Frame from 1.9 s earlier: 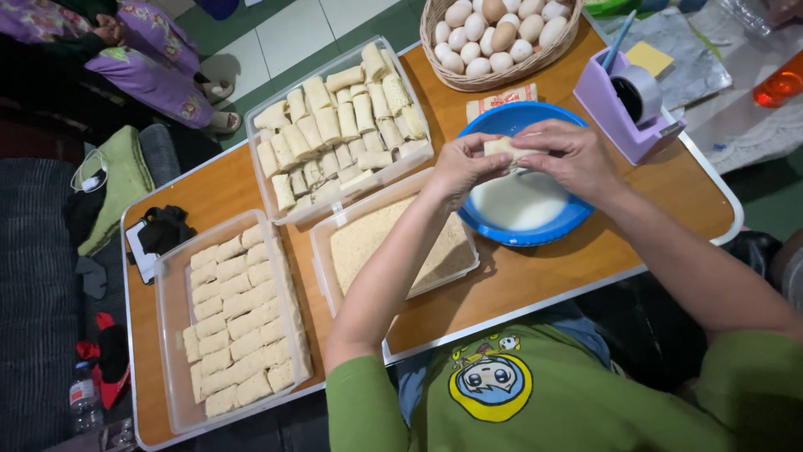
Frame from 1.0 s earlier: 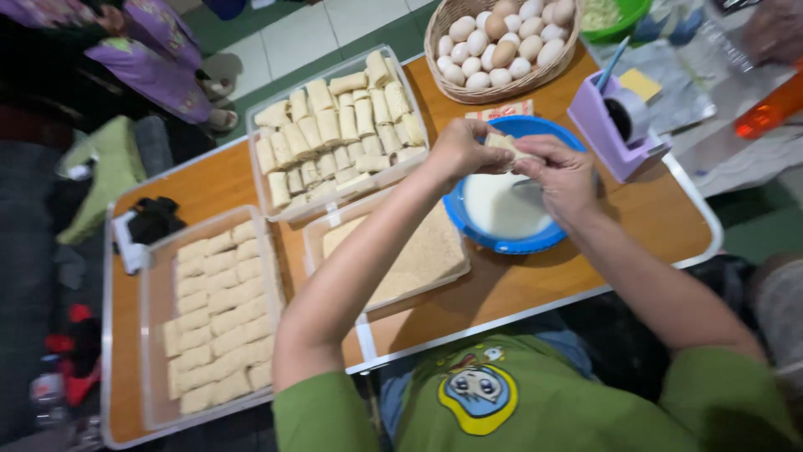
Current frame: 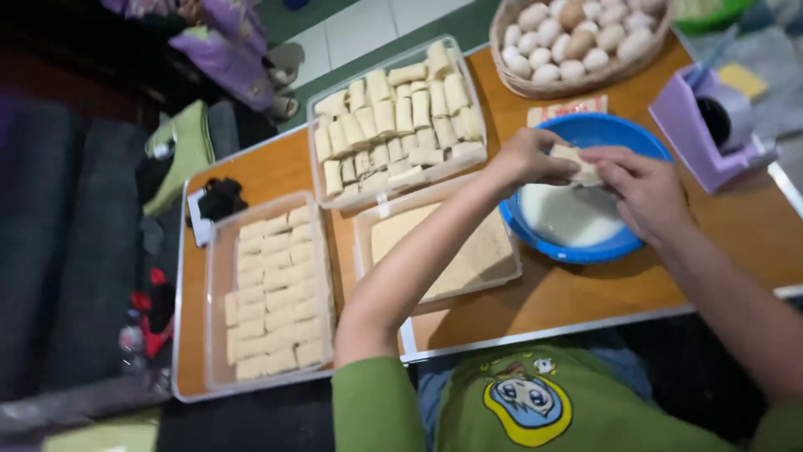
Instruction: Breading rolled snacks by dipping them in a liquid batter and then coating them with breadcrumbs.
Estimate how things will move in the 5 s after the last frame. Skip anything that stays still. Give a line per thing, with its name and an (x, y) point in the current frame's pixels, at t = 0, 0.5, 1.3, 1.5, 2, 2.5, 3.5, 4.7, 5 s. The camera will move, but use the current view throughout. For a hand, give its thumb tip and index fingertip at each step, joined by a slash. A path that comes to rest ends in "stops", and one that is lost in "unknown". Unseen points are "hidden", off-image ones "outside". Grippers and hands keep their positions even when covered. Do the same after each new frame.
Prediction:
pale rolled snack: (576, 164) (584, 169) (591, 168) (584, 175) (456, 247) (451, 247) (451, 240) hidden hidden
left hand: (578, 168)/(573, 159) (576, 175)/(577, 159) (579, 175)/(580, 159) (572, 171)/(573, 162) (449, 240)/(452, 234) (421, 259)/(416, 236) (412, 246)/(426, 207) (423, 243)/(427, 228) (438, 262)/(452, 225)
right hand: (605, 166)/(593, 158) (595, 180)/(591, 159) (598, 186)/(598, 162) (592, 193)/(589, 166) (467, 256)/(459, 238) (480, 248)/(480, 203) (460, 237)/(452, 230) (469, 249)/(467, 234) (459, 272)/(460, 226)

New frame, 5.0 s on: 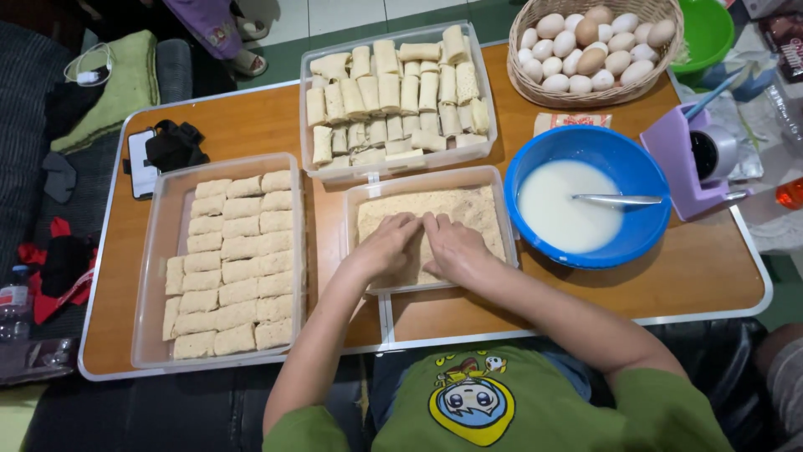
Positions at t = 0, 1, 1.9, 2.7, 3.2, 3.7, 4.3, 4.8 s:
left hand: (405, 255)/(423, 220) (408, 246)/(417, 222) (410, 264)/(405, 234) (407, 242)/(409, 218) (408, 251)/(414, 229) (419, 260)/(430, 230) (407, 258)/(422, 228) (414, 267)/(426, 240)
right hand: (426, 268)/(431, 222) (453, 228)/(444, 220) (464, 241)/(471, 225) (461, 230)/(452, 211) (464, 241)/(446, 222) (457, 250)/(442, 231) (451, 246)/(435, 229) (463, 260)/(443, 241)

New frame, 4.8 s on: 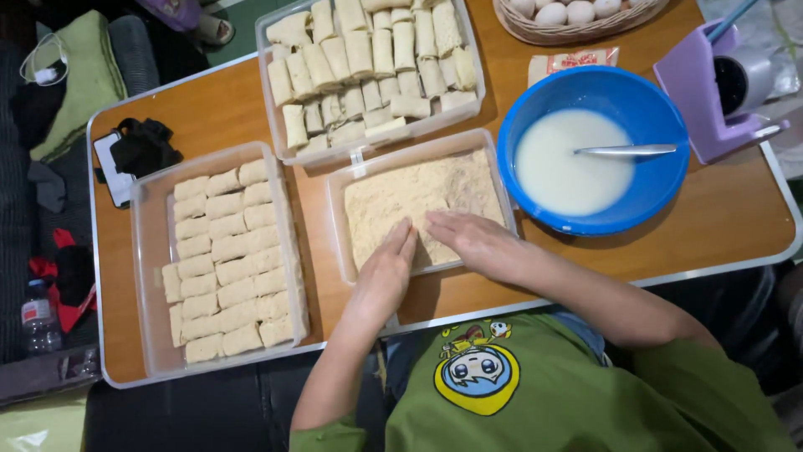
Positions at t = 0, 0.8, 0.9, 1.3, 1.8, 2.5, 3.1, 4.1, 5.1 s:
pale rolled snack: hidden hidden hidden hidden hidden hidden hidden (426, 209) (424, 229)
left hand: (402, 259)/(411, 227) (381, 202)/(383, 183) (381, 207)/(394, 187) (395, 234)/(400, 200) (389, 242)/(394, 205) (386, 262)/(375, 219) (403, 250)/(390, 194) (410, 230)/(407, 190) (387, 242)/(393, 217)
right hand: (453, 243)/(429, 226) (444, 191)/(425, 180) (444, 198)/(420, 189) (429, 217)/(424, 212) (433, 223)/(428, 214) (460, 227)/(449, 221) (440, 234)/(409, 192) (438, 221)/(424, 189) (456, 215)/(446, 210)

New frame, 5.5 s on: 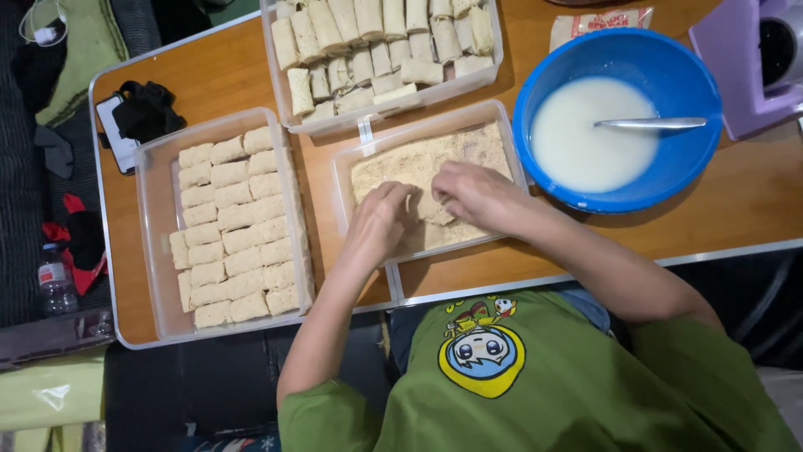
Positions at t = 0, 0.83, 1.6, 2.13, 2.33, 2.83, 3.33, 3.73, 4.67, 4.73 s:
pale rolled snack: (429, 206) (435, 191) (430, 190) (427, 194) (430, 193) (438, 188) (436, 195) (436, 191) (420, 192) (418, 193)
left hand: (405, 217)/(413, 190) (429, 211)/(416, 183) (422, 198)/(422, 175) (410, 192)/(421, 177) (410, 195)/(420, 177) (429, 203)/(425, 178) (429, 208)/(426, 189) (400, 219)/(395, 182) (397, 197)/(406, 176) (397, 198)/(406, 178)
right hand: (448, 210)/(439, 195) (455, 204)/(437, 174) (449, 195)/(445, 187) (437, 203)/(436, 201) (432, 209)/(428, 206) (450, 202)/(440, 171) (455, 204)/(446, 182) (474, 180)/(453, 168) (427, 201)/(429, 197) (428, 201)/(430, 198)

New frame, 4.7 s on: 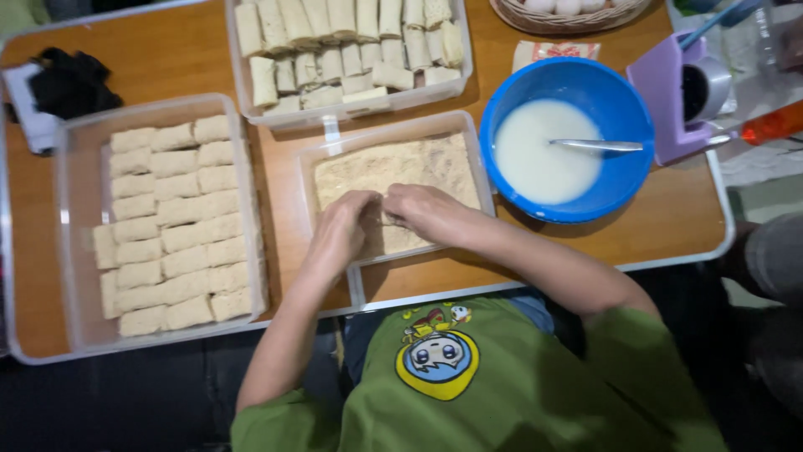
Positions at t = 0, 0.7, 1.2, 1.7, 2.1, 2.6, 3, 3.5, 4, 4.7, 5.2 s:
pale rolled snack: (386, 212) (411, 210) (411, 216) (406, 218) (382, 211) (415, 213) (415, 223) (411, 227) stops
left hand: (365, 216)/(375, 196) (379, 243)/(377, 202) (383, 222)/(385, 205) (383, 234)/(387, 205) (376, 225)/(384, 192) (401, 234)/(392, 202) (405, 245)/(394, 204) (401, 239)/(395, 217) (385, 253)/(386, 197) (397, 251)/(395, 219) (407, 250)/(398, 217)
right hand: (395, 221)/(398, 218) (456, 212)/(447, 202) (428, 212)/(424, 205) (419, 216)/(419, 209) (393, 228)/(391, 220) (429, 210)/(429, 193) (429, 237)/(425, 205) (424, 234)/(419, 210) (446, 211)/(427, 198) (433, 245)/(425, 231) (427, 243)/(418, 227)

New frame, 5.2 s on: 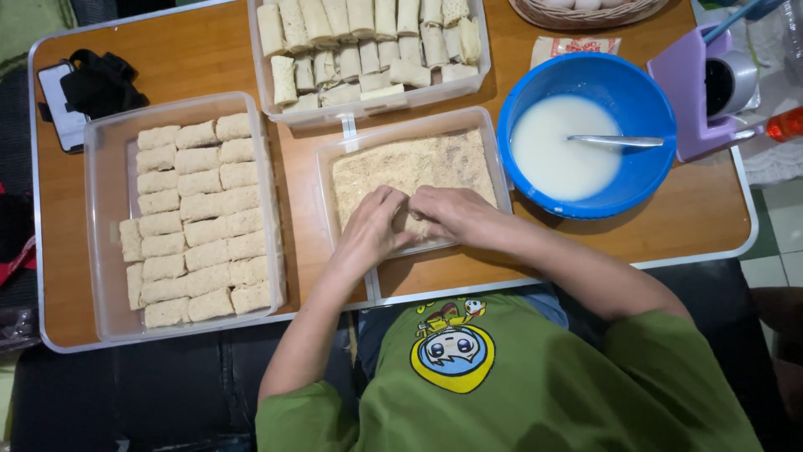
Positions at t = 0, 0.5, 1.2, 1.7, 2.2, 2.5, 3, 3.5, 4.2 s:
pale rolled snack: (415, 221) (416, 221) (419, 222) (417, 220) (417, 200) (416, 196) (417, 202) (418, 205) (420, 198)
left hand: (411, 239)/(404, 206) (414, 229)/(406, 207) (414, 227)/(408, 207) (416, 236)/(410, 207) (409, 214)/(403, 196) (409, 202)/(400, 187) (409, 202)/(404, 190) (411, 206)/(405, 194) (412, 195)/(404, 186)
right hand: (431, 232)/(423, 216) (429, 229)/(429, 218) (433, 233)/(429, 223) (430, 227)/(429, 214) (427, 212)/(426, 190) (435, 213)/(436, 201) (429, 213)/(428, 195) (431, 217)/(420, 193) (434, 212)/(417, 184)

